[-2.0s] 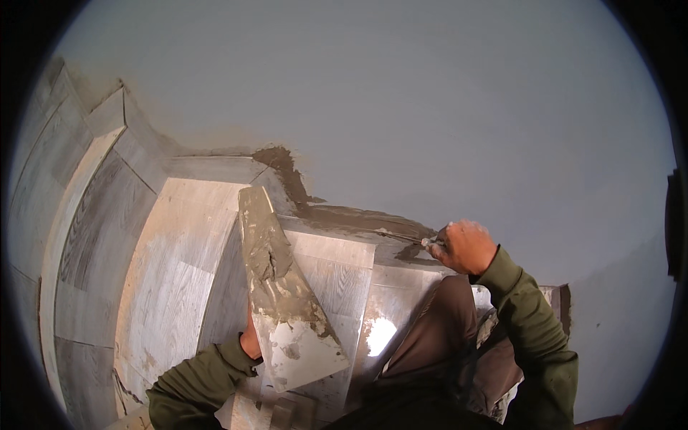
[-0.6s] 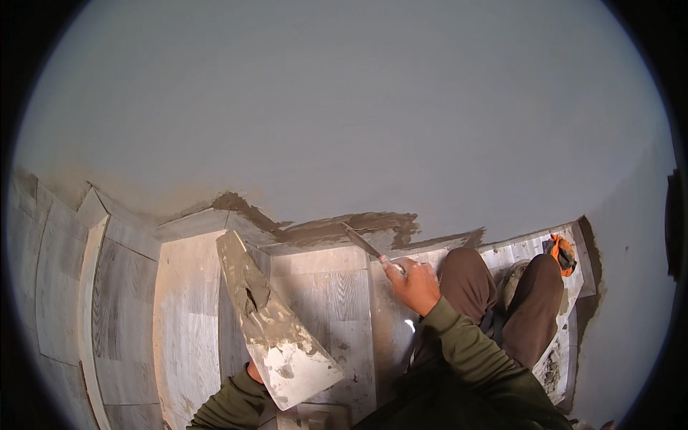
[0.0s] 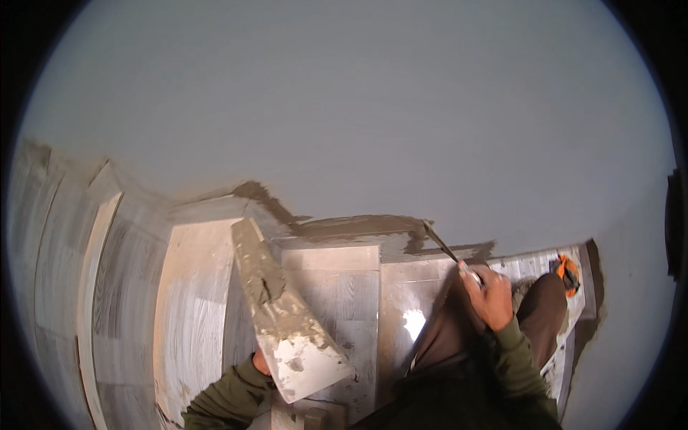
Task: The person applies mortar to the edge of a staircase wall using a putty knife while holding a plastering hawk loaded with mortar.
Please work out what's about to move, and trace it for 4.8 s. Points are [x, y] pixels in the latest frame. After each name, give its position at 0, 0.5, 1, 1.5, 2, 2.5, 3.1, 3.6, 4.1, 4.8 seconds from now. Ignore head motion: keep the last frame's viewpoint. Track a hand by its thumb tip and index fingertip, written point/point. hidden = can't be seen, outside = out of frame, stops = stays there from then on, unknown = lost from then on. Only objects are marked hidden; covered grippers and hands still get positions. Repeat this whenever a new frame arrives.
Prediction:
tapered plastering trowel (hawk): hidden [305, 309] [305, 312] [306, 311] [310, 312] [304, 313] [296, 316] stops
putty knife with red handle: [451, 256] [358, 261] [348, 280] [345, 307] [416, 268] [406, 243] [414, 272] [437, 257] [394, 245] [377, 267]
right hand: [464, 277]/[469, 272] [390, 286]/[392, 268] [377, 305]/[378, 287] [376, 327]/[370, 317] [433, 289]/[435, 289] [427, 253]/[436, 260] [415, 279]/[422, 283] [443, 278]/[446, 286] [410, 259]/[430, 262] [389, 280]/[395, 279]

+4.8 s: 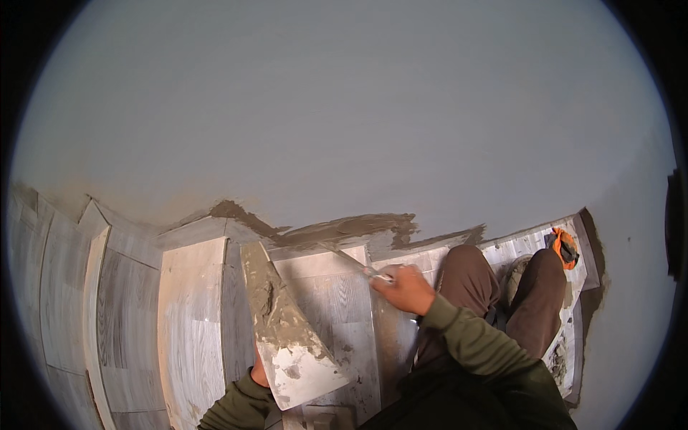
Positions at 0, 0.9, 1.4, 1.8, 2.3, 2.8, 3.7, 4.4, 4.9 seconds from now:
tapered plastering trowel (hawk): [285, 329] [287, 329] [297, 326] hidden hidden hidden hidden [317, 343] [351, 334]
putty knife with red handle: [361, 269] [437, 247] [441, 252] [440, 255] [418, 262] [396, 278] [384, 272] [394, 271] [475, 256]
right hand: [375, 281]/[382, 278] [455, 266]/[459, 267] [461, 267]/[464, 255] [459, 269]/[461, 262] [438, 280]/[441, 272] [414, 299]/[417, 292] [395, 286]/[404, 283] [403, 282]/[410, 281] [488, 285]/[496, 279]

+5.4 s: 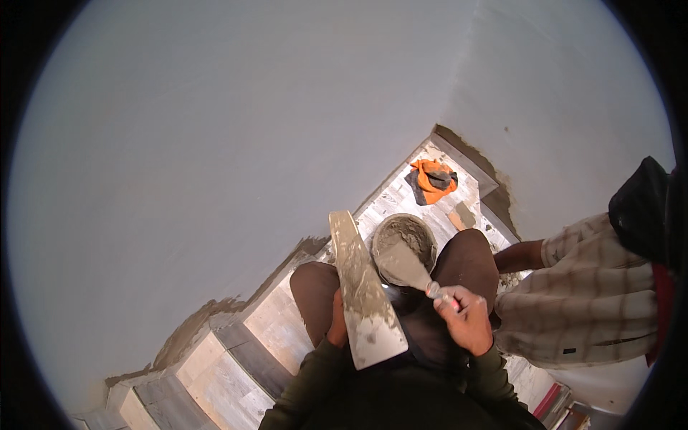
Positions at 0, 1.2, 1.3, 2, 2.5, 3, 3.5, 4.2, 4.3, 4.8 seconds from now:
tapered plastering trowel (hawk): [364, 295] [390, 281] [379, 284] [394, 274] [391, 281] [399, 271] [376, 280] [401, 234] [405, 238] [403, 248]
putty knife with red handle: [416, 275] [415, 247] [411, 245] [415, 256] [432, 251] [439, 262] [412, 243] [423, 249] stops
round mortar bucket: [404, 247] [404, 247] [404, 247] [404, 247] [404, 247] [404, 247] [404, 247] [404, 247] [404, 247] [416, 227]
left hand: [347, 285]/[366, 281] [391, 271]/[398, 272] [377, 270]/[385, 271] [396, 260]/[404, 262] [385, 268]/[383, 276] [407, 258]/[395, 259] [380, 263]/[370, 268] [407, 239]/[398, 226] [411, 249]/[401, 230] [378, 238]/[378, 246]
right hand: [441, 301]/[443, 294] [418, 252]/[424, 256] [418, 251]/[424, 255] [425, 270]/[433, 280] [441, 266]/[445, 272] [444, 283]/[450, 287] [421, 246]/[427, 245] [471, 216]/[475, 209] [476, 219]/[479, 214] [471, 216]/[472, 211]

